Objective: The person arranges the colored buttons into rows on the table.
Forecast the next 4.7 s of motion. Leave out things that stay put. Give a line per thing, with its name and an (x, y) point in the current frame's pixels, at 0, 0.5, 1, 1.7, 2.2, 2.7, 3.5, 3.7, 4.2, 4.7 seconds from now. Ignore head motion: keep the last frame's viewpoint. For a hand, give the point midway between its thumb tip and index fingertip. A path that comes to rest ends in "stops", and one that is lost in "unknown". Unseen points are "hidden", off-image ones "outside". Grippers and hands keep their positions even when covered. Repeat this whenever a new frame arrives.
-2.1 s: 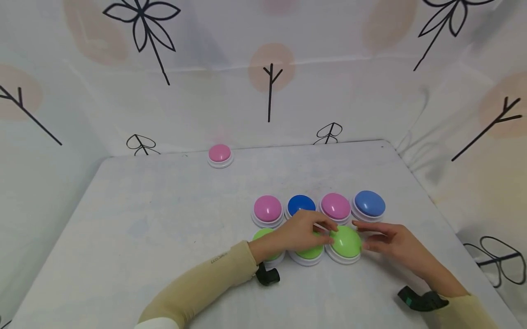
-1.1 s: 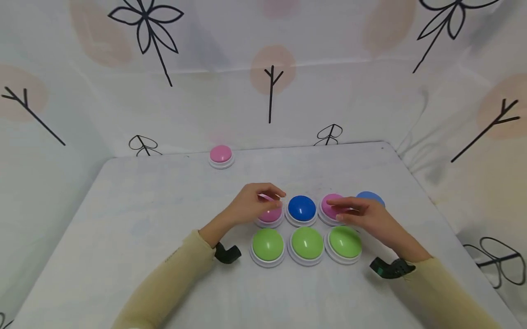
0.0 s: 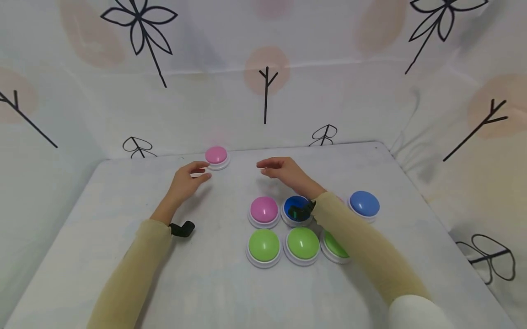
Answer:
pink button with white base: (217, 157) (217, 157) (217, 157) (216, 157) (215, 159) (216, 156) (220, 150) (224, 150) (241, 153) (260, 157)
left hand: (216, 169) (216, 162) (217, 158) (218, 158) (216, 158) (216, 156) (221, 150) (225, 150) (242, 152) (260, 157)
right hand: (267, 168) (245, 159) (231, 153) (227, 155) (230, 158) (228, 154) (232, 148) (235, 148) (252, 152) (273, 155)

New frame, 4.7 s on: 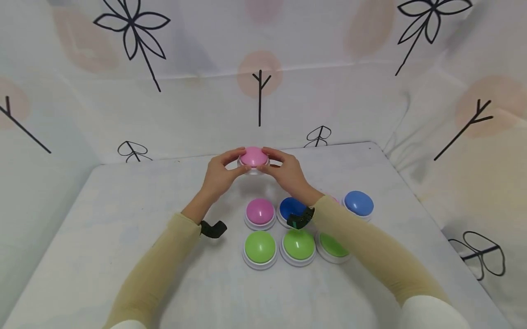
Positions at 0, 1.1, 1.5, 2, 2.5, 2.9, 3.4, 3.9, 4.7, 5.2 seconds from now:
pink button with white base: (254, 159) (308, 179) (326, 185) (349, 197) (363, 215) (367, 224) (372, 229) (372, 234) (370, 239) (370, 239)
left hand: (255, 158) (309, 176) (328, 183) (350, 194) (363, 210) (366, 219) (367, 224) (368, 233) stops
right hand: (267, 157) (324, 177) (342, 184) (367, 196) (382, 211) (386, 220) (389, 225) (388, 231) (386, 238) (388, 234)

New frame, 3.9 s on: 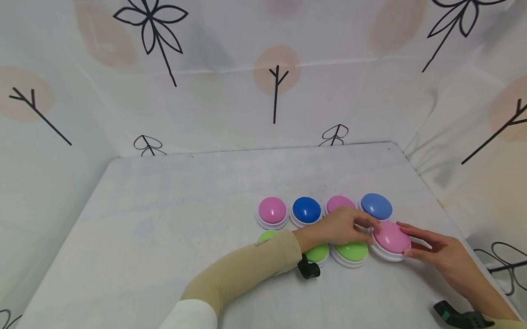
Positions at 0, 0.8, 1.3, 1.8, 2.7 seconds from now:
left hand: (387, 239) (388, 243) (389, 240) (391, 233) (354, 202)
right hand: (409, 237) (406, 245) (408, 241) (412, 227) (394, 211)

